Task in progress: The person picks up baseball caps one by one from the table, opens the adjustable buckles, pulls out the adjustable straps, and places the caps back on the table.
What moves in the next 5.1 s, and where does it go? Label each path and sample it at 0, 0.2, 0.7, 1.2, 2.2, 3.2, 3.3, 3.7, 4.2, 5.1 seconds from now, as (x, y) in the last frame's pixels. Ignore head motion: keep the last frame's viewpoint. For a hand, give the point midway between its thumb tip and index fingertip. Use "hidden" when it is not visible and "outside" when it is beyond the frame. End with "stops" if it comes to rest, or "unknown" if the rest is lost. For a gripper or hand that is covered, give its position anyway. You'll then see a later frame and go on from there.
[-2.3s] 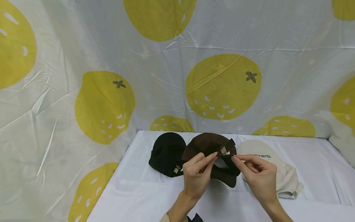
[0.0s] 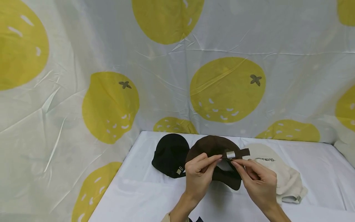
brown baseball cap: (214, 152) (214, 152) (214, 153) (215, 154) (218, 155) (219, 155) (219, 155) (220, 155) (222, 153) (216, 156)
left hand: (218, 159) (219, 160) (220, 161) (221, 163) (215, 164) (214, 165) (215, 165) (213, 170) (209, 171) (210, 172)
right hand: (230, 163) (231, 163) (234, 165) (236, 165) (240, 159) (240, 159) (240, 159) (243, 157) (244, 156) (234, 164)

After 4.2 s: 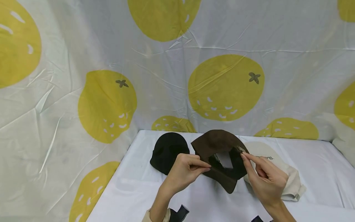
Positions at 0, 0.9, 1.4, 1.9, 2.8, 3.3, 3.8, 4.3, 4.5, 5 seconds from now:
brown baseball cap: (220, 152) (214, 155) (215, 157) (213, 159) (210, 168) (210, 169) (214, 174) (216, 177) stops
left hand: (207, 171) (208, 172) (200, 160) (196, 152) (198, 153) (198, 154) (203, 157) (209, 161) (210, 162) (212, 163)
right hand: (242, 156) (232, 164) (231, 167) (230, 177) (228, 182) (228, 182) (229, 174) (222, 168) stops

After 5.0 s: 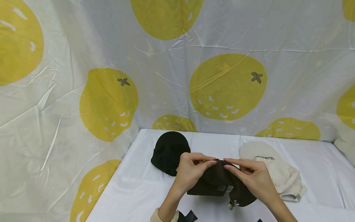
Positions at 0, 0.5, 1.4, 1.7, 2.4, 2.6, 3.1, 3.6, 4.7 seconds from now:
brown baseball cap: (220, 178) (221, 179) (222, 178) (222, 178) (222, 179) (221, 178) (222, 171) (221, 151) (215, 140)
left hand: (214, 163) (215, 164) (211, 163) (212, 163) (212, 164) (213, 163) (214, 155) (214, 136) (210, 124)
right hand: (223, 165) (224, 165) (226, 164) (226, 164) (225, 165) (225, 164) (226, 156) (223, 137) (217, 125)

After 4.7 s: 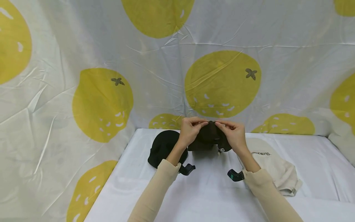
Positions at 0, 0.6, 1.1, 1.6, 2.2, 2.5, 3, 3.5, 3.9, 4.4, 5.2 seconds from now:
brown baseball cap: (210, 138) (211, 149) (212, 151) (210, 151) stops
left hand: (205, 122) (203, 135) (202, 145) (202, 149) (211, 150) (224, 154) (243, 164) (251, 173) (256, 178) (259, 181) (258, 182)
right hand: (213, 123) (211, 136) (210, 146) (210, 149) (220, 146) (230, 147) (247, 154) (263, 167) (268, 178) (268, 185) (268, 187)

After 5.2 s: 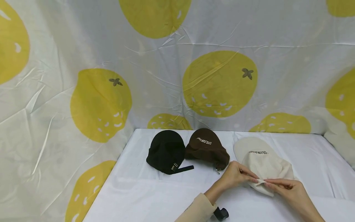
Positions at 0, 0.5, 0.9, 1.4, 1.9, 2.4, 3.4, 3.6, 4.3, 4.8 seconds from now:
cream baseball cap: (263, 165) (262, 168) (258, 174) (256, 185) (245, 186) (231, 178) (210, 162) (203, 159) (193, 153) (191, 151)
left hand: (255, 180) (257, 176) (254, 169) (246, 165) (236, 164) (222, 157) (193, 143) (186, 142) (168, 137) (161, 136)
right hand: (265, 185) (270, 180) (268, 172) (262, 168) (250, 165) (235, 157) (233, 158) (231, 162) (226, 168) (222, 167)

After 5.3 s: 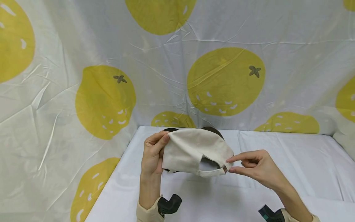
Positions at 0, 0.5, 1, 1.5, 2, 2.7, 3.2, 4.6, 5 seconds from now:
cream baseball cap: (196, 152) (196, 152) (196, 152) (196, 152) (196, 152) (207, 163) (219, 171) (223, 169) (222, 168)
left hand: (165, 135) (165, 134) (162, 134) (162, 134) (162, 134) (182, 144) (188, 152) (221, 165) (222, 164)
right hand: (228, 167) (231, 167) (226, 169) (226, 169) (235, 168) (247, 162) (246, 163) (232, 165) (232, 166)

